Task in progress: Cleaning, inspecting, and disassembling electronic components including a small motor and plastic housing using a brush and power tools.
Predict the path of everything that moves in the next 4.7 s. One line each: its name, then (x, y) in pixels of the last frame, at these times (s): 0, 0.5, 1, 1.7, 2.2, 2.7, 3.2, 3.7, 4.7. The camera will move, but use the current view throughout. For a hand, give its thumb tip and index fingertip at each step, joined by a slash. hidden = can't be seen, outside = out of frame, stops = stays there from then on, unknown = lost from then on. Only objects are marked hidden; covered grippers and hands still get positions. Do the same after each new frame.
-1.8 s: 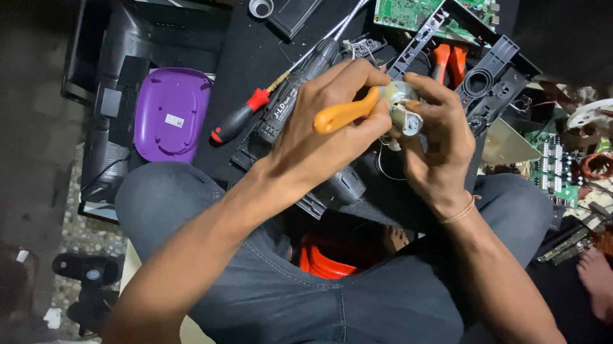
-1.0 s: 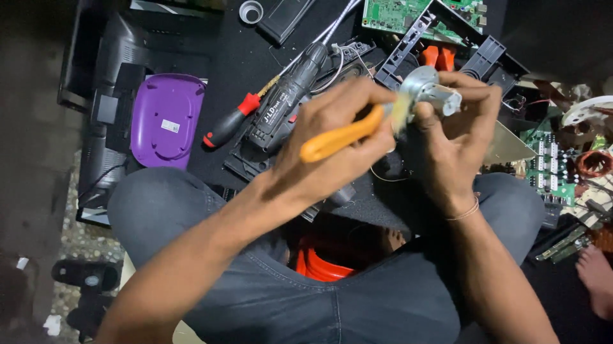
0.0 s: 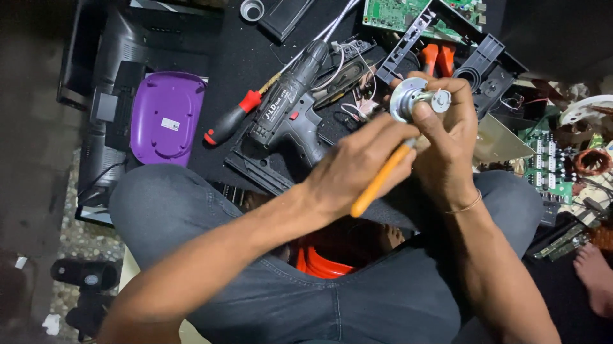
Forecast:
orange-handled paintbrush: (391, 169) (357, 118) (395, 174) (399, 185) (403, 184) (334, 103) (373, 121) (366, 126) (355, 100)
small motor with round metal flange: (420, 101) (410, 101) (391, 108) (404, 103) (395, 108) (398, 108) (393, 144) (392, 146) (395, 118)
left hand: (415, 152)/(417, 137) (387, 105)/(383, 92) (406, 130)/(420, 128) (398, 143)/(418, 137) (394, 137)/(414, 139) (376, 95)/(383, 72) (385, 132)/(397, 119) (384, 135)/(398, 125) (386, 110)/(383, 107)
right hand: (417, 109)/(430, 87) (446, 97)/(422, 85) (476, 103)/(409, 83) (484, 108)/(426, 78) (476, 101)/(414, 79) (391, 126)/(417, 82) (363, 152)/(382, 106) (365, 152)/(381, 95) (409, 133)/(406, 76)

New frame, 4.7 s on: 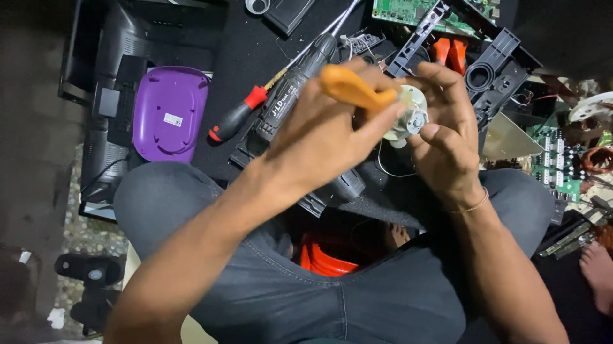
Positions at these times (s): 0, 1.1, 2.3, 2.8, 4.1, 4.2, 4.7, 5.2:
orange-handled paintbrush: (369, 96) (405, 144) (390, 167) (412, 186) (384, 124) (379, 113) (365, 100) (310, 49)
small motor with round metal flange: (408, 115) (403, 99) (418, 100) (412, 102) (387, 114) (387, 136) (383, 134) (488, 105)
left hand: (401, 106)/(397, 103) (420, 138)/(414, 131) (383, 143)/(387, 128) (396, 145)/(414, 150) (409, 124)/(416, 110) (397, 110)/(393, 109) (397, 97)/(372, 100) (330, 51)/(319, 78)
right hand: (422, 131)/(420, 71) (463, 95)/(414, 72) (503, 99)/(438, 64) (494, 97)/(429, 65) (462, 93)/(393, 73) (460, 95)/(390, 74) (458, 97)/(390, 77) (535, 69)/(473, 65)

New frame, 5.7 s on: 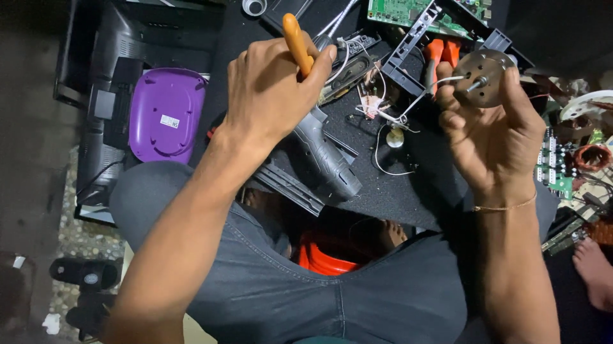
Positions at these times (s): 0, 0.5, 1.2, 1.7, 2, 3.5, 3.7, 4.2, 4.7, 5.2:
orange-handled paintbrush: (301, 54) (320, 71) (317, 69) (319, 86) (316, 97) (275, 56) (275, 58) (280, 59) (267, 71) (267, 71)
small motor with round metal flange: (483, 79) (467, 85) (468, 89) (481, 86) (483, 86) (494, 86) (499, 87) (533, 95) (549, 102) (474, 108)
left hand: (329, 50)/(313, 73) (348, 65)/(345, 46) (338, 72)/(336, 51) (313, 96)/(321, 70) (304, 118)/(310, 89) (269, 68)/(267, 46) (260, 57)/(267, 43) (277, 44)/(278, 29) (300, 37)/(301, 32) (325, 50)/(322, 47)
right hand: (509, 71)/(469, 56) (502, 73)/(437, 72) (514, 69)/(437, 69) (530, 75)/(446, 53) (547, 78)/(442, 48) (544, 73)/(459, 54) (553, 78)/(482, 76) (592, 85)/(518, 78) outside/(503, 75) (498, 86)/(473, 98)

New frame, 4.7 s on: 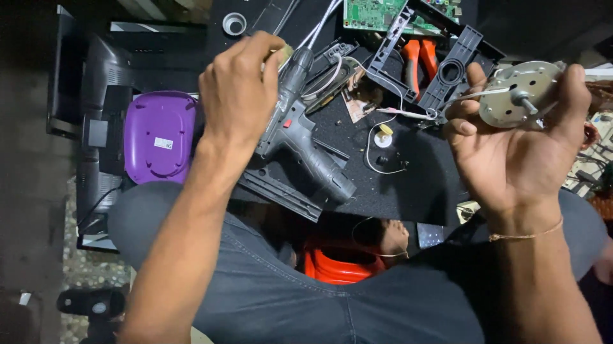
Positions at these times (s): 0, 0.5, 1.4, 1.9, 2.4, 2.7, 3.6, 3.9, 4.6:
small motor with round metal flange: (519, 94) (453, 104) (425, 97) (432, 72) (432, 72) (433, 78) (439, 69) (443, 67) (418, 86)
left hand: (280, 53)/(279, 48) (305, 63)/(301, 60) (302, 58)/(305, 32) (304, 99)/(299, 98) (351, 131)/(343, 127) (364, 131)/(355, 129) (299, 76)/(282, 84) (301, 84)/(292, 87) (318, 101)/(318, 101)
right hand: (579, 76)/(475, 71) (472, 81)/(451, 94) (450, 64)/(428, 82) (456, 43)/(429, 60) (456, 44)/(442, 59) (459, 48)/(425, 63) (466, 38)/(426, 56) (473, 36)/(448, 57) (442, 54)/(400, 65)

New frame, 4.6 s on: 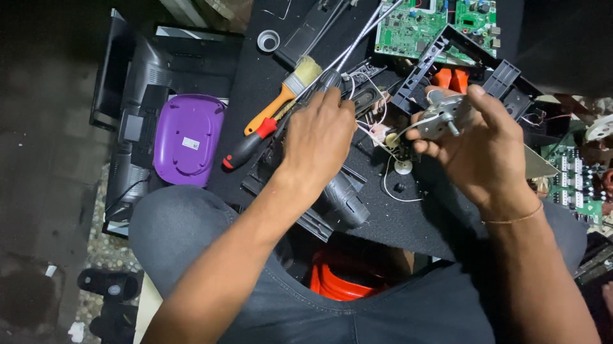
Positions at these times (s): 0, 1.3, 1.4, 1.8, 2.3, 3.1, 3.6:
small motor with round metal flange: (444, 117) (416, 147) (418, 146) (428, 140) (418, 153) (414, 159) (413, 158)
flat metal plate with white wires: (364, 100) (371, 86) (359, 82) (348, 118) (360, 102) (380, 91) (366, 93)
left hand: (341, 119)/(341, 120) (359, 100)/(351, 106) (357, 99)/(347, 104) (344, 116)/(350, 124) (349, 114)/(349, 123) (359, 105)/(356, 102) (355, 101)/(354, 98)
right hand: (473, 89)/(429, 93) (423, 125)/(394, 127) (426, 121)/(395, 126) (438, 116)/(402, 118) (420, 130)/(398, 132) (410, 156)/(401, 138) (409, 155)/(400, 137)

